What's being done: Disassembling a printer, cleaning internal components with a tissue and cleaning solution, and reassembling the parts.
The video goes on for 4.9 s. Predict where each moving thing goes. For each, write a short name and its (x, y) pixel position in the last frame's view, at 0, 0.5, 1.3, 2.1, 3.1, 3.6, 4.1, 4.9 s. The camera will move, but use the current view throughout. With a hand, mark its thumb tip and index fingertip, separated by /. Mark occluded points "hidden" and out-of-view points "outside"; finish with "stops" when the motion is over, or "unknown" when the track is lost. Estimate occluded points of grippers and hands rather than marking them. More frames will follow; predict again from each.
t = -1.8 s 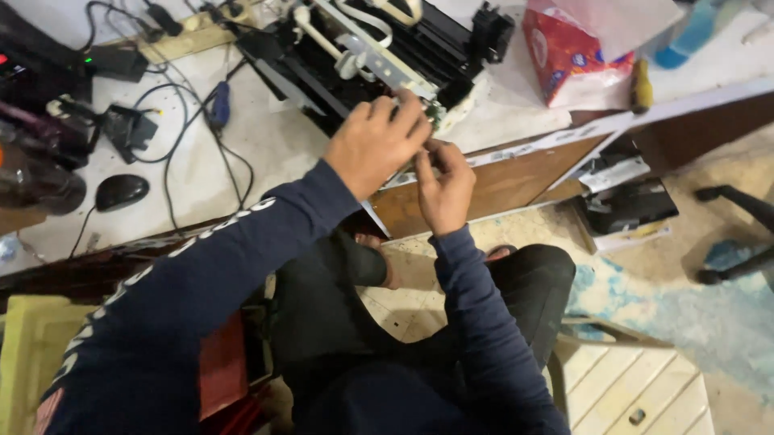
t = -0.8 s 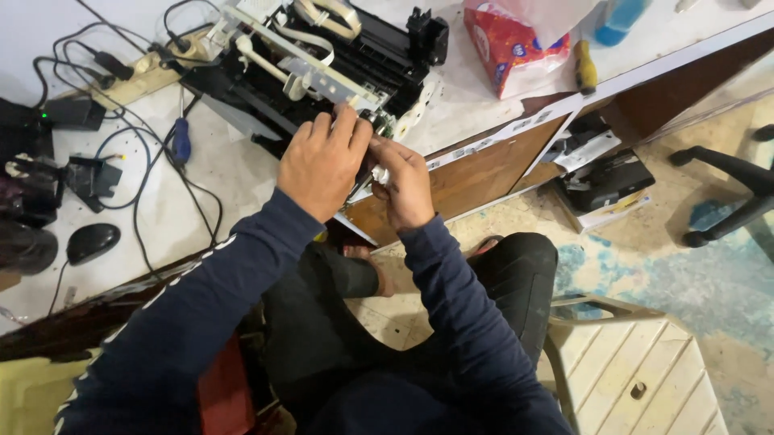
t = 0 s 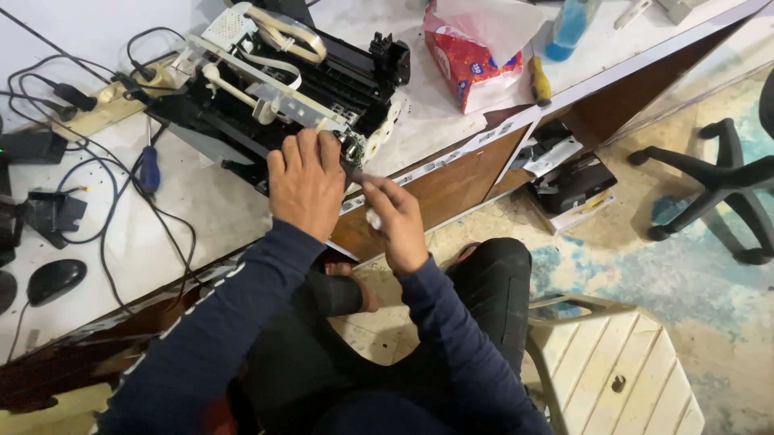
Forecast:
small crumpled white tissue: (374, 219) (413, 275) (389, 252) hidden (367, 256) (337, 305) (316, 248) (295, 265)
left hand: (329, 148)/(320, 136) (316, 158)/(329, 128) (376, 287)/(352, 245) (294, 286)/(278, 256) (336, 322)/(309, 278) (330, 310)/(327, 309) (284, 285)/(284, 283) (294, 270)/(292, 264)
right hand: (366, 184)/(353, 176) (411, 260)/(399, 255) (395, 244)/(393, 236) (413, 94)/(411, 97) (367, 250)/(369, 253) (354, 302)/(347, 303) (312, 252)/(323, 239) (585, 56)/(614, 55)

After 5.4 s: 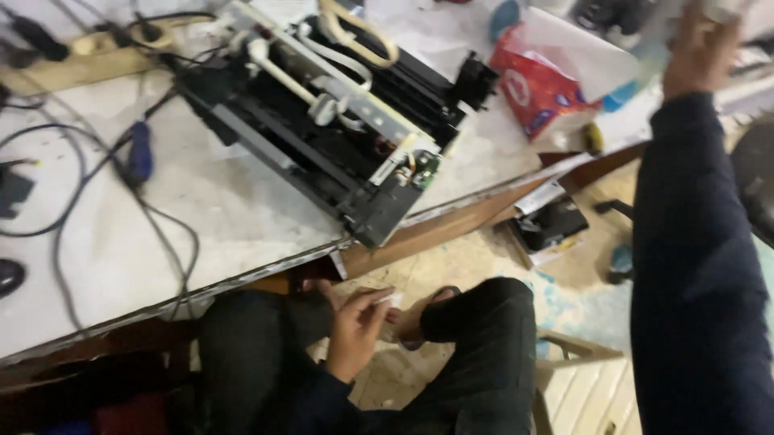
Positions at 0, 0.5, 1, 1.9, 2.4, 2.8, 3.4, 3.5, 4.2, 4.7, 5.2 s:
small crumpled white tissue: (391, 300) (416, 303) (400, 295) (452, 274) (463, 261) (475, 262) (436, 313) (435, 314) (413, 287) (359, 229) (376, 206)
spray bottle of blue cleaner: (647, 60) (536, 305) (442, 332) (499, 328) (501, 313) (546, 280) (648, 74) (637, 82) hidden hidden hidden
left hand: (387, 302)/(395, 292) (412, 310)/(412, 299) (390, 310)/(401, 281) (441, 279)/(454, 252) (454, 270)/(461, 239) (465, 279)/(473, 249) (430, 311)/(432, 301) (428, 313)/(430, 302) (385, 308)/(372, 292) (362, 233)/(362, 206) (360, 234)/(359, 212)
right hand: (699, 24)/(695, 6) (593, 286)/(538, 286) (432, 333)/(428, 293) (503, 324)/(501, 285) (502, 314)/(505, 284) (587, 278)/(566, 251) (680, 38)/(706, 26) (677, 48)/(716, 42) (415, 303)/(423, 295) (363, 236)/(365, 228) (375, 222)/(374, 213)

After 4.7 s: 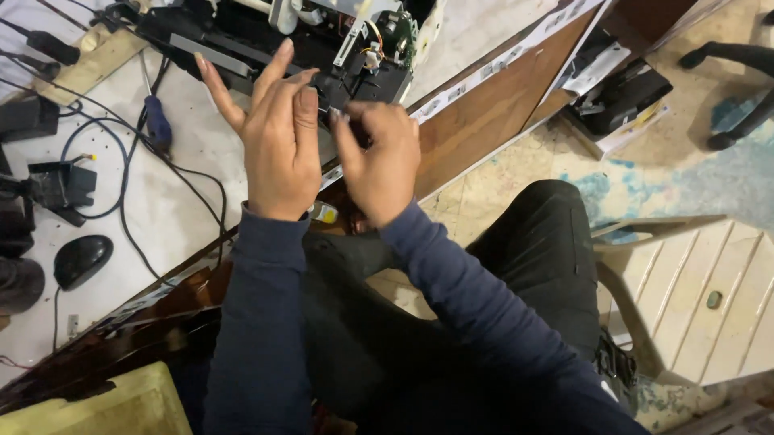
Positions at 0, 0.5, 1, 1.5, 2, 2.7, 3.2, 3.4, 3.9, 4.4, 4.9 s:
small crumpled white tissue: (335, 114) (347, 84) (336, 115) (333, 116) (358, 110) (336, 116) (332, 115) (370, 136) (354, 103) (352, 83) (368, 92)
left hand: (311, 94)/(322, 80) (309, 96)/(323, 89) (306, 93)/(322, 89) (306, 95)/(323, 86) (307, 94)/(322, 89) (308, 94)/(323, 89) (308, 95)/(322, 94) (309, 92)/(324, 80) (312, 93)/(319, 99) (308, 91)/(315, 104) (308, 90)/(323, 83)
right hand: (341, 119)/(343, 111) (351, 102)/(350, 94) (352, 114)/(351, 106) (354, 108)/(343, 106) (359, 119)/(365, 108) (336, 124)/(342, 123) (338, 126)/(340, 124) (377, 140)/(378, 133) (363, 107)/(365, 90) (351, 104)/(349, 102) (378, 103)/(381, 92)

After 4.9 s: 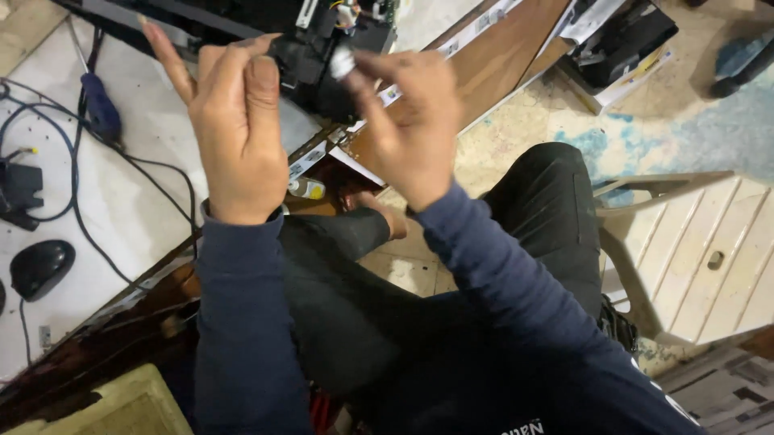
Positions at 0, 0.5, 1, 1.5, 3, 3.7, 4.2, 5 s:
small crumpled white tissue: (342, 62) (313, 30) hidden hidden (319, 48) (321, 57) (453, 62) (326, 47)
right hand: (356, 75)/(358, 62) (323, 50)/(333, 46) (323, 74)/(337, 70) (312, 86)/(333, 94) (327, 59)/(336, 50) (336, 69)/(343, 66) (467, 69)/(471, 54) (341, 60)/(351, 45)

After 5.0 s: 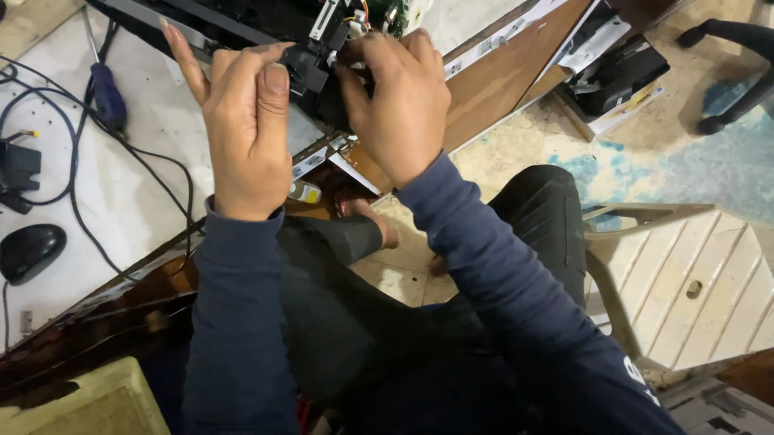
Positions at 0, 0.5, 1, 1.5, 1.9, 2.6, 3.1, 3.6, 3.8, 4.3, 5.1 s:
small crumpled white tissue: (334, 58) (320, 63) (324, 105) hidden hidden (340, 44) (268, 87) (449, 77) (436, 73) (301, 47) (511, 86)
left hand: (275, 75)/(296, 56) (276, 75)/(295, 56) (278, 74)/(298, 58) (272, 76)/(294, 61) (272, 76)/(295, 63) (255, 78)/(301, 56) (265, 74)/(295, 65) (260, 76)/(300, 56) (269, 76)/(299, 59) (254, 79)/(301, 76) (330, 87)/(297, 63)
right hand: (346, 71)/(357, 58) (334, 78)/(333, 64) (335, 115)/(338, 104) (298, 47)/(309, 48) (312, 62)/(311, 61) (354, 53)/(350, 42) (263, 93)/(277, 75) (463, 76)/(457, 54) (446, 81)/(447, 58) (307, 56)/(316, 59) (519, 88)/(513, 69)

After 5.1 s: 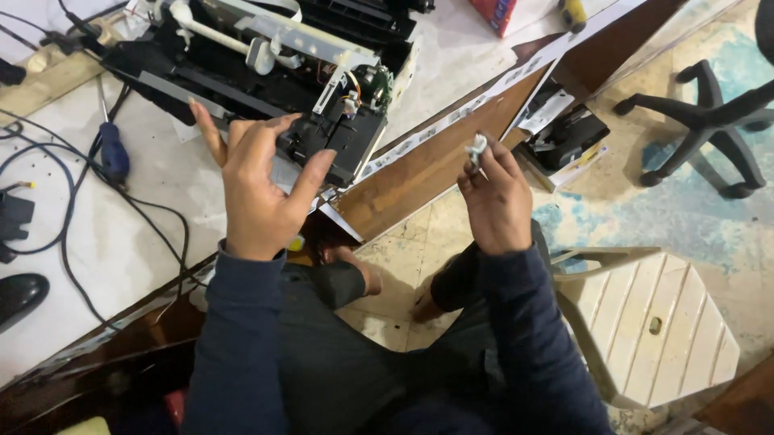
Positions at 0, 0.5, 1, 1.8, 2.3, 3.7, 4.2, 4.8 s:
small crumpled white tissue: (476, 151) (449, 177) (435, 186) (363, 118) (359, 118) hidden hidden (294, 154)
left hand: (330, 152)/(301, 132) (315, 142)/(296, 131) (306, 143)/(300, 129) (300, 145)/(298, 132) (300, 147)/(296, 133) (276, 153)/(308, 128) (274, 154)/(304, 131) (256, 154)/(306, 132)
right hand: (483, 153)/(477, 138) (453, 184)/(450, 176) (438, 193)/(434, 183) (371, 126)/(375, 114) (370, 124)/(372, 114) (321, 152)/(328, 149) (318, 158)/(326, 158) (306, 158)/(313, 156)

